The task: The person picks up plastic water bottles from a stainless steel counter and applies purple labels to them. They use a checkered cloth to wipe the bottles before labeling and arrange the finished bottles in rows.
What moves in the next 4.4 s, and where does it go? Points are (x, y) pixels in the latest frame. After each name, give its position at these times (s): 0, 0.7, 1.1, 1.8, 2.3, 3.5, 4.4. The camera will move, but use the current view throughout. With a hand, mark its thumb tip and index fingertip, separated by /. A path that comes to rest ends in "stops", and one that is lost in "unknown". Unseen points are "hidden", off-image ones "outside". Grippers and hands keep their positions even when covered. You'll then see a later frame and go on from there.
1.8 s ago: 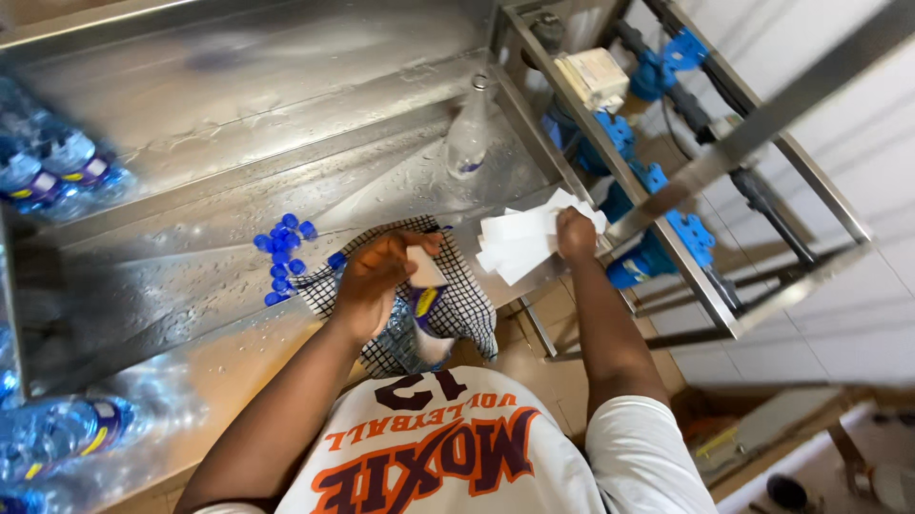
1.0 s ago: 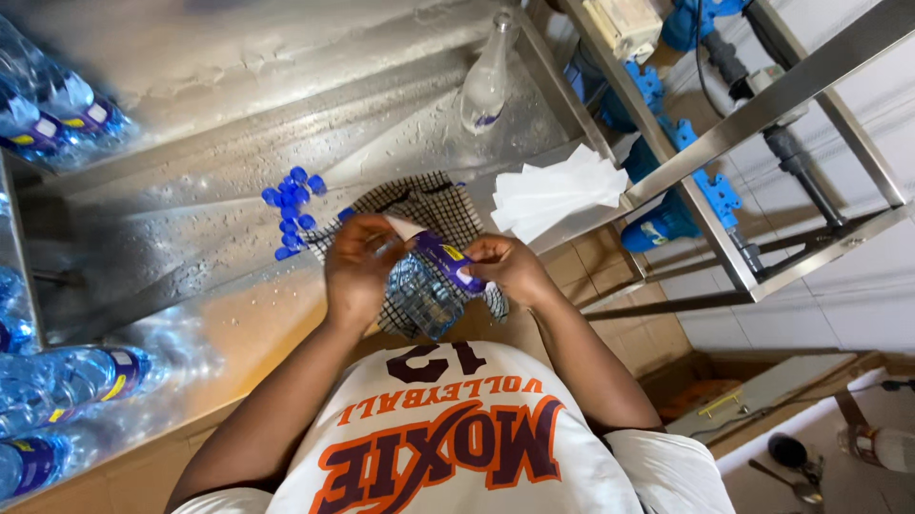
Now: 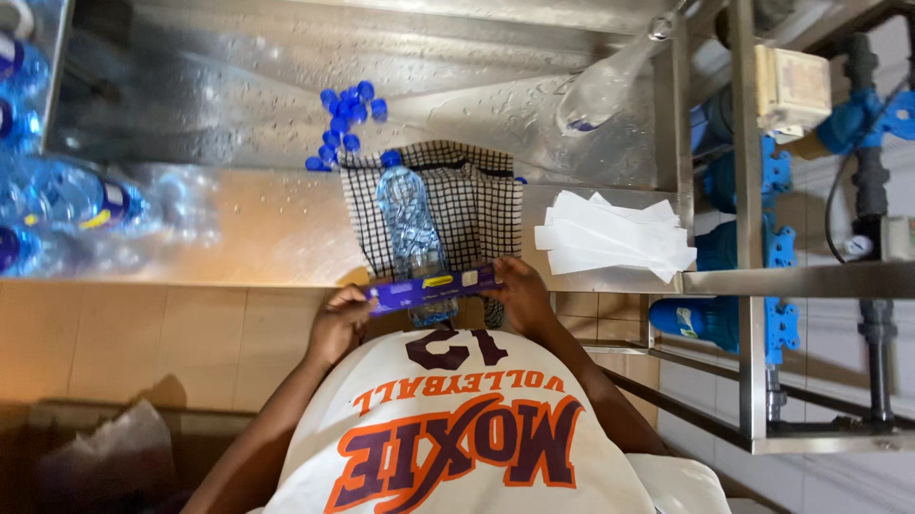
purple bottle label: (433, 287) (394, 301) (382, 308) (379, 302) (378, 300) (379, 300) (395, 296)
plastic water bottle with blue cap: (412, 231) (412, 231) (412, 231) (412, 231) (412, 231) (412, 231) (366, 233)
left hand: (377, 297)/(364, 299) (338, 318)/(334, 324) (320, 324)/(325, 326) (312, 321)/(317, 322) (308, 319)/(314, 322) (319, 310)/(323, 311) (371, 301)/(363, 304)
right hand: (494, 263)/(490, 270) (451, 274)/(450, 279) (439, 291)/(444, 292) (436, 282)/(443, 288) (433, 283)/(439, 288) (428, 284)/(432, 286) (406, 298)/(433, 286)

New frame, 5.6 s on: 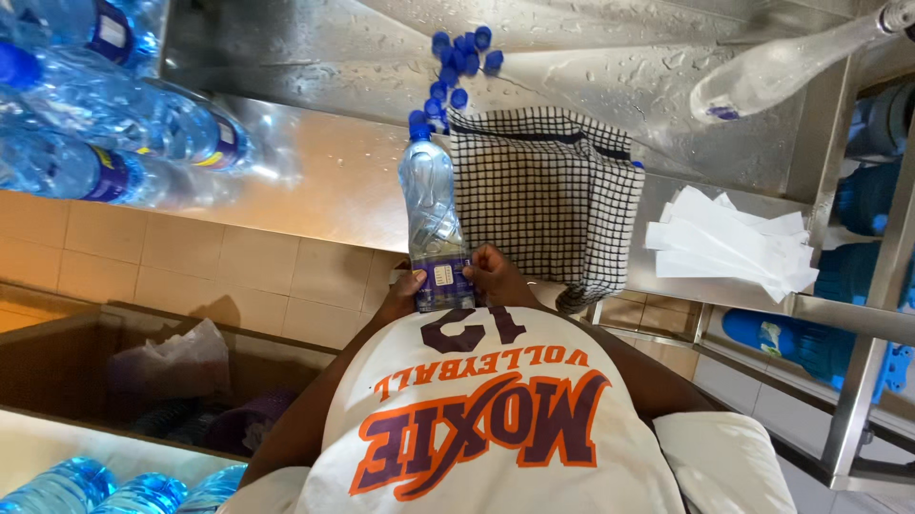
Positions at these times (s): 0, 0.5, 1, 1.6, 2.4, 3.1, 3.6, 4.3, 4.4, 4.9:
purple bottle label: (442, 277) (401, 261) (341, 274) (186, 209) (166, 196) stops
plastic water bottle with blue cap: (433, 214) (362, 183) (286, 232) (111, 214) (111, 176) stops
black and white checkered cloth: (540, 200) (540, 200) (540, 200) (540, 200) (519, 197) (551, 211) (564, 214) (546, 229) (545, 231) (564, 254)
left hand: (437, 265)/(449, 267) (403, 271)/(408, 251) (342, 296)/(305, 303) (208, 231)/(175, 207) (259, 208)/(192, 203) (617, 174)/(589, 118) (606, 173)/(579, 156) (577, 159)/(573, 159) (576, 156)/(571, 156) (624, 115)/(616, 135)
right hand: (452, 267)/(469, 268) (419, 220)/(404, 214) (320, 228)/(295, 200) (382, 176)/(376, 160) (566, 139)/(597, 142) (553, 102)/(565, 64) (584, 88)/(596, 50) (554, 71)/(542, 102) (553, 64)/(545, 102) (614, 84)/(654, 38)

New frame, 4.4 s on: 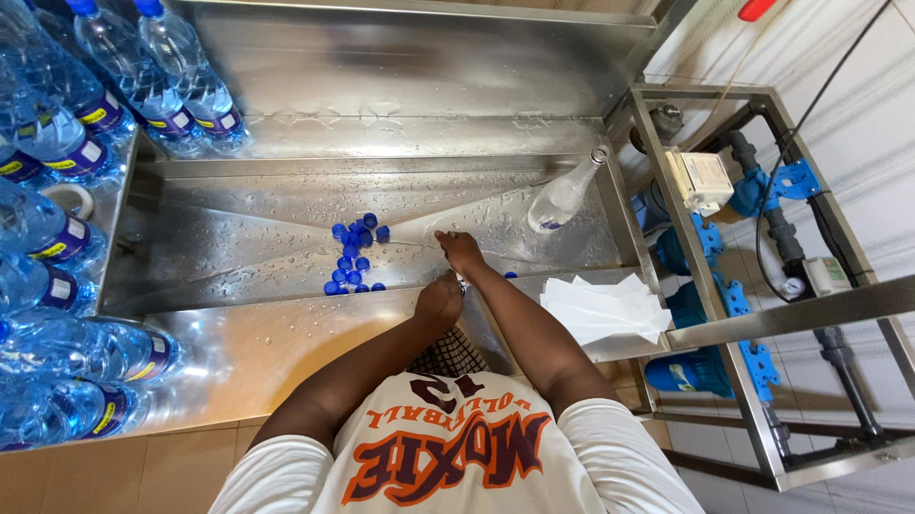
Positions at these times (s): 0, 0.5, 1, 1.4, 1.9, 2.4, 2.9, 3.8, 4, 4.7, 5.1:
black and white checkered cloth: (456, 336) (462, 333) (532, 347) (648, 442) outside (784, 416) (835, 435) (769, 424) stops
stack of white backing papers: (605, 310) (605, 310) (605, 310) (605, 310) (605, 310) (605, 310) (605, 310) (621, 304) (612, 304) (558, 267) (501, 391)
left hand: (463, 277)/(462, 279) (477, 242)/(481, 255) (550, 303)/(559, 308) (627, 407)/(613, 395) (870, 476)/(880, 474) (774, 413)/(812, 352) (649, 447)/(673, 398) (629, 350)/(613, 270) (615, 347)/(607, 281) (556, 281)/(549, 265) (473, 411)/(475, 385)
right hand: (425, 224)/(428, 248) (460, 226)/(477, 196) (571, 390)/(567, 379) outside outside (810, 424)/(867, 429) (788, 426)/(821, 440) outside/(507, 512) outside outside (472, 424)/(515, 384)

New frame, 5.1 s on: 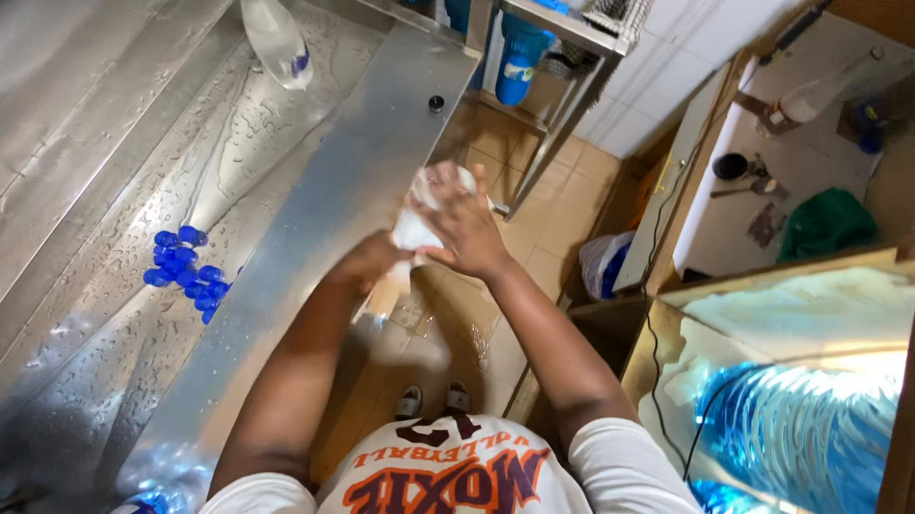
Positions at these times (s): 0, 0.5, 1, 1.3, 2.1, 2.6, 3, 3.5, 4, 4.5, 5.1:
stack of white backing papers: (417, 226) (459, 368) (470, 495) outside hidden hidden hidden hidden hidden hidden hidden
left hand: (419, 260)/(404, 248) (482, 364)/(486, 345) (490, 500)/(468, 487) outside outside outside outside outside outside outside outside
right hand: (411, 261)/(404, 202) (426, 373)/(467, 345) (461, 488)/(482, 482) outside outside outside outside outside outside outside outside

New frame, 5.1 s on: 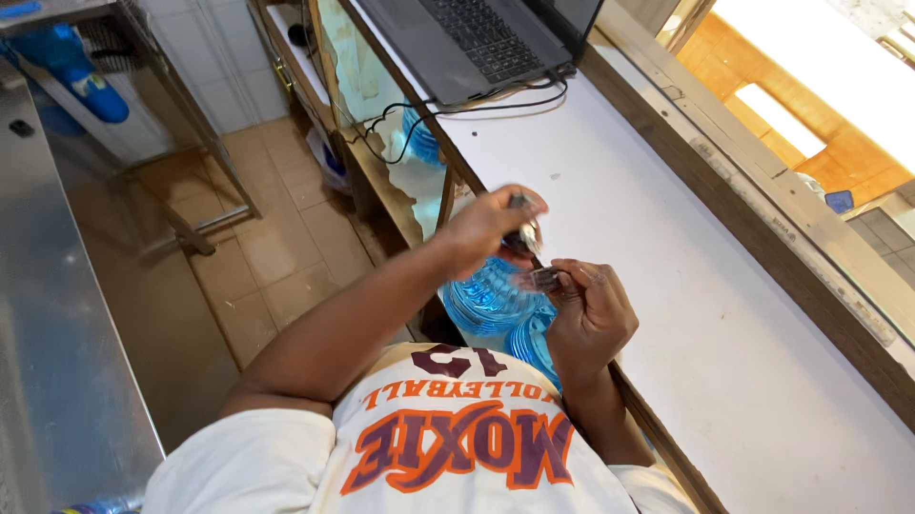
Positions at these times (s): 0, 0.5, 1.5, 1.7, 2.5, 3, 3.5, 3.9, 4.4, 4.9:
dark bundle of plastic cap seals: (523, 228) (577, 207) hidden hidden hidden hidden hidden hidden hidden hidden
small stack of clear gold-edged cap seals: (543, 277) (482, 271) outside outside outside outside outside outside outside outside
left hand: (536, 211)/(540, 208) (511, 202)/(541, 217) outside outside outside outside outside outside outside outside
right hand: (564, 270)/(556, 273) (513, 260)/(501, 259) outside outside outside outside outside outside unknown

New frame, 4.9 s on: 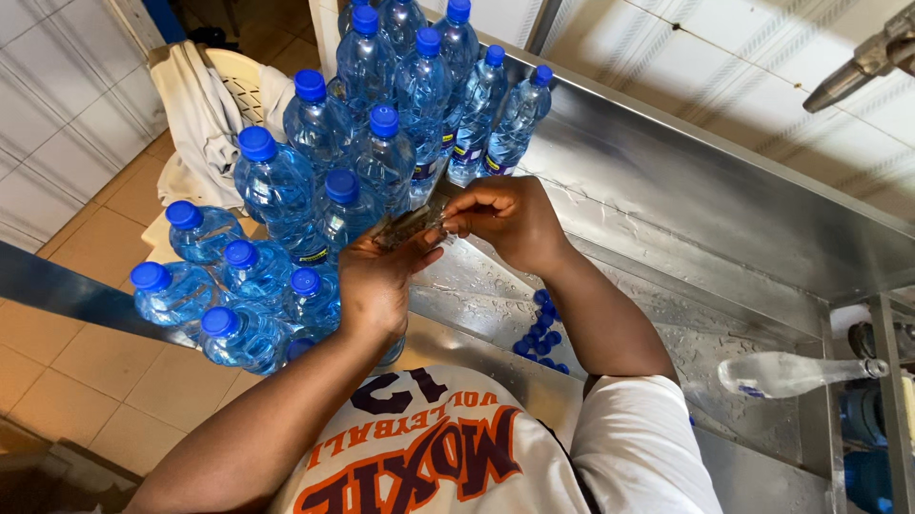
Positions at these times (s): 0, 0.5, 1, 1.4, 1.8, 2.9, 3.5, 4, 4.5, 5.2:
small stack of clear gold-edged cap seals: (417, 224) (420, 235) (420, 248) (413, 236) (415, 223) (415, 245) (418, 290) (427, 262) (396, 266) (381, 338)
left hand: (436, 238)/(427, 225) (438, 245)/(435, 242) (439, 255)/(434, 241) (428, 243)/(427, 227) (426, 224)/(426, 213) (437, 251)/(435, 240) (441, 304)/(443, 301) (445, 277)/(443, 259) (416, 269)/(414, 258) (391, 359)/(393, 343)
right hand: (445, 231)/(449, 222) (463, 262)/(449, 254) (504, 43)/(494, 37) (509, 34)/(488, 3) (507, 64)/(500, 75) (523, 110)/(506, 96) (472, 21)/(456, 26) (451, 39)/(428, 10) (434, 293)/(443, 267) (404, 379)/(401, 362)

